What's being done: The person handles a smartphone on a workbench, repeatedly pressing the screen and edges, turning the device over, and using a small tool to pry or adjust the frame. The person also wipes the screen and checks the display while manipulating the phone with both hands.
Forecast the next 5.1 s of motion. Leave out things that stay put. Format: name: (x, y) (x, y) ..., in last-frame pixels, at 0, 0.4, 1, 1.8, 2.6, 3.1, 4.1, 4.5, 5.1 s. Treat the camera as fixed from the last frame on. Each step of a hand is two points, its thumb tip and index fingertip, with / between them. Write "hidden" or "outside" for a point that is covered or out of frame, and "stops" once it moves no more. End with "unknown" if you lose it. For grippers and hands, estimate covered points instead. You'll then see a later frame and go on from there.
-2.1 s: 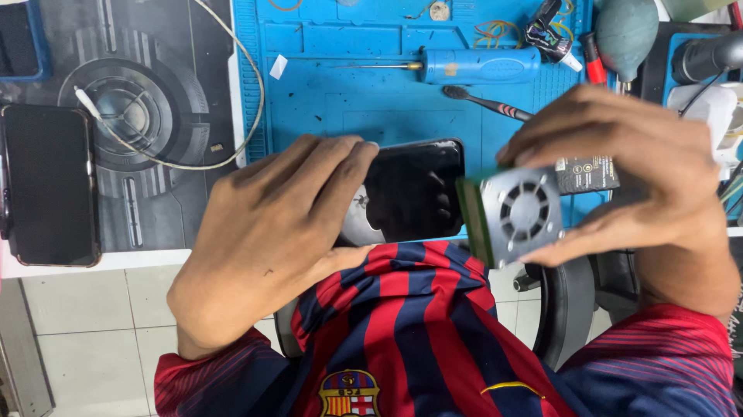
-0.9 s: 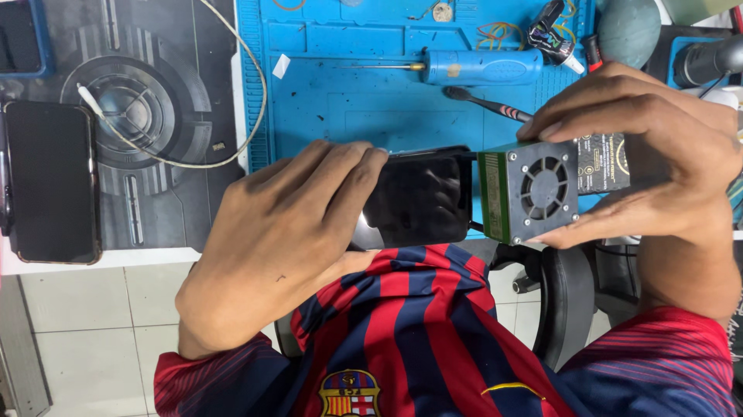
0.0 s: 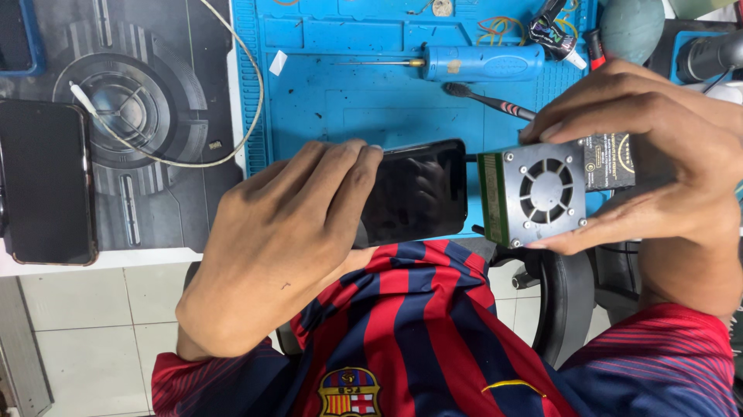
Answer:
black-screen smartphone with light blue frame: (381, 197) (375, 192) (372, 188) (374, 173) (388, 180) (390, 183) (393, 190) (394, 193) (418, 167)
small green UV lamp with cooling fan: (532, 193) (547, 195) (486, 178) (485, 170) (497, 169) stops
left hand: (372, 249)/(364, 147) (369, 242)/(361, 141) (348, 253)/(349, 144) (362, 222)/(361, 140) (375, 224)/(382, 143) (377, 231)/(377, 152) (380, 246)/(384, 152) (381, 244)/(387, 152) (401, 214)/(404, 117)
right hand: (533, 237)/(558, 126) (561, 248)/(577, 131) (497, 212)/(494, 146) (488, 197)/(496, 142) (444, 227)/(462, 176) (437, 215)/(449, 162) (455, 218)/(455, 204) (474, 218)/(457, 220) (504, 228)/(509, 228)

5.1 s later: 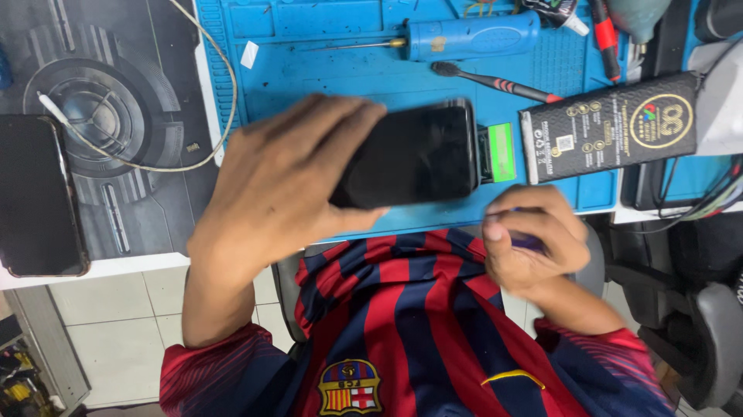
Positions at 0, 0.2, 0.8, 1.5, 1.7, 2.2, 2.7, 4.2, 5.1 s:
black-screen smartphone with light blue frame: (389, 158) (400, 92) (354, 53) (351, 68) (350, 62) (383, 116) (406, 157) (384, 113) (391, 95)
left hand: (376, 207)/(367, 107) (393, 142)/(357, 45) (405, 86)/(289, 50) (334, 88)/(277, 77) (341, 99)/(286, 81) (380, 197)/(242, 127) (393, 242)/(404, 73) (376, 199)/(368, 53) (359, 178)/(360, 30)
right hand: (486, 215)/(492, 215) (463, 189)/(477, 165) (338, 87)/(451, 42) (266, 57)/outside (274, 52)/outside (318, 128)/outside (370, 257)/(395, 70) (392, 189)/(422, 39) (390, 181)/outside

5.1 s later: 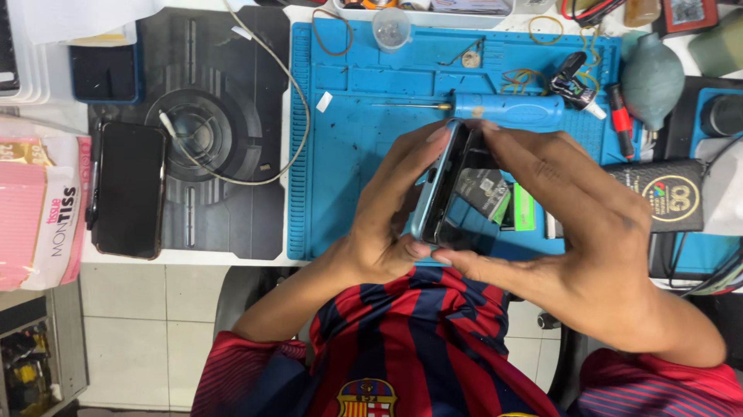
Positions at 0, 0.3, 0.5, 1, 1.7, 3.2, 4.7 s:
black-screen smartphone with light blue frame: (455, 191) (441, 195) (435, 199) (432, 197) (429, 186) (436, 180) (436, 183)
left hand: (424, 250)/(434, 136) (400, 251)/(415, 137) (392, 256)/(403, 144) (378, 264)/(392, 137) (365, 237)/(380, 125) (370, 225)/(389, 121) (373, 233)/(390, 135)
right hand: (444, 254)/(491, 132) (437, 263)/(479, 122) (432, 272)/(451, 157) (428, 294)/(429, 182) (412, 250)/(412, 164) (412, 239)/(412, 162) (418, 250)/(409, 175)

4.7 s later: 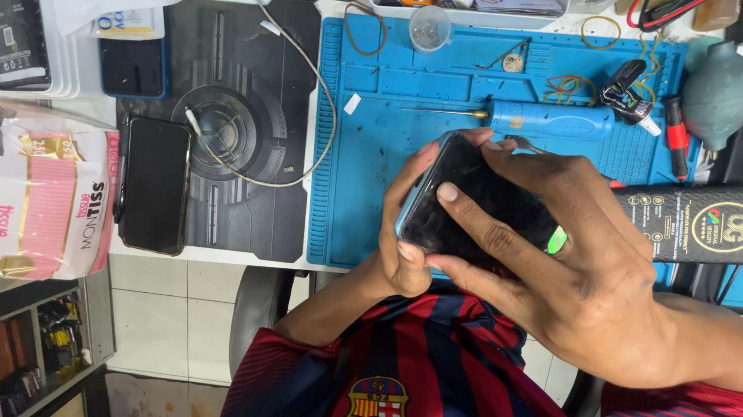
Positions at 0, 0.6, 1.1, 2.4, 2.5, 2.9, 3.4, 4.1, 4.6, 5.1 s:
black-screen smartphone with light blue frame: (474, 202) (466, 201) (468, 204) (451, 196) (449, 189) (447, 187) (427, 238) (458, 127) (481, 266) (485, 288)
left hand: (401, 248)/(428, 145) (397, 254)/(423, 152) (402, 257)/(429, 159) (377, 220)/(426, 103) (378, 212)/(427, 92) (392, 165)/(444, 102) (433, 199)/(440, 211) (380, 104)/(399, 67) (456, 241)/(482, 215) (475, 269)/(488, 239)
right hand: (447, 269)/(446, 193) (439, 276)/(445, 196) (437, 277)/(441, 201) (479, 210)/(425, 169) (482, 191)/(429, 157) (457, 166)/(427, 127) (475, 209)/(446, 150) (516, 202)/(529, 193) (542, 263)/(557, 212) (517, 264)/(527, 244)

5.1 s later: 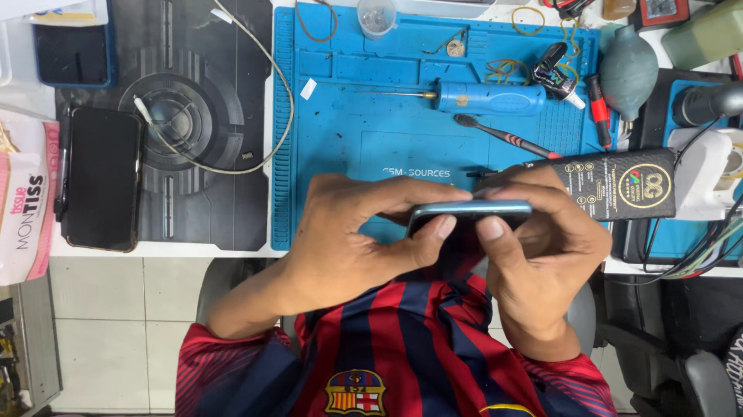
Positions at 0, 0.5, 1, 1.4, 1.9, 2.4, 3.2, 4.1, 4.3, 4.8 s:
black-screen smartphone with light blue frame: (459, 243) (436, 334) (432, 367) (430, 360) (435, 347) (435, 333) (436, 221) (420, 123) (422, 121) (429, 122)
left hand: (448, 225)/(458, 194) (450, 304)/(442, 285) (435, 321)/(438, 305) (419, 308)/(433, 296) (417, 292)/(441, 278) (415, 318)/(434, 255) (400, 249)/(403, 138) (400, 146)/(397, 47) (396, 156)/(402, 48) (408, 84)/(416, 46)
right hand: (484, 219)/(491, 201) (466, 296)/(469, 281) (457, 317)/(458, 300) (463, 313)/(456, 293) (479, 293)/(461, 277) (467, 313)/(460, 265) (462, 265)/(487, 137) (436, 154)/(448, 54) (445, 141)/(451, 52) (472, 90)/(473, 61)

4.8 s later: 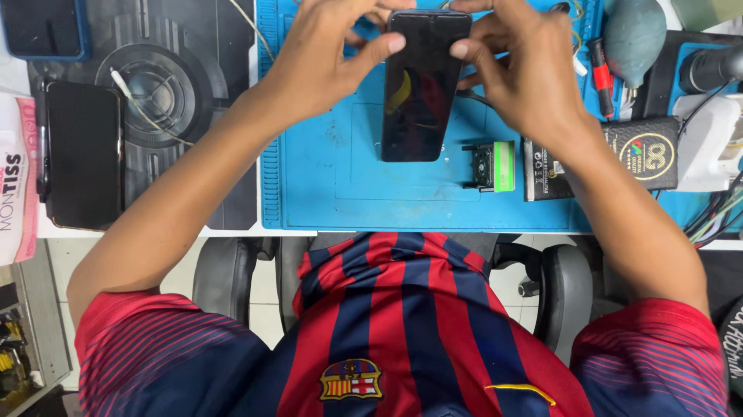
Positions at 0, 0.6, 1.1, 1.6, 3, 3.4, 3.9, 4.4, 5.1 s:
black-screen smartphone with light blue frame: (420, 86) (421, 92) (422, 86) (426, 91) (421, 95) (423, 104) (425, 99) (430, 88) (437, 84)
small green UV lamp with cooling fan: (491, 166) (491, 166) (491, 166) (491, 166) (540, 172) (518, 150) stops
left hand: (397, 44)/outside (387, 155)/(406, 5) (404, 170)/(408, 7) (406, 171)/(415, 11) (390, 106)/(394, 24) (407, 77)/(408, 27) (427, 41)/(421, 12) (416, 36)/(410, 16) (412, 31)/(412, 10)
right hand: (465, 49)/(465, 14) (441, 136)/(483, 3) (431, 164)/outside (429, 166)/(473, 10) (531, 203)/(526, 130) (480, 76)/(512, 0) (453, 49)/(462, 25) (455, 40)/(464, 16) (474, 34)/(471, 12)

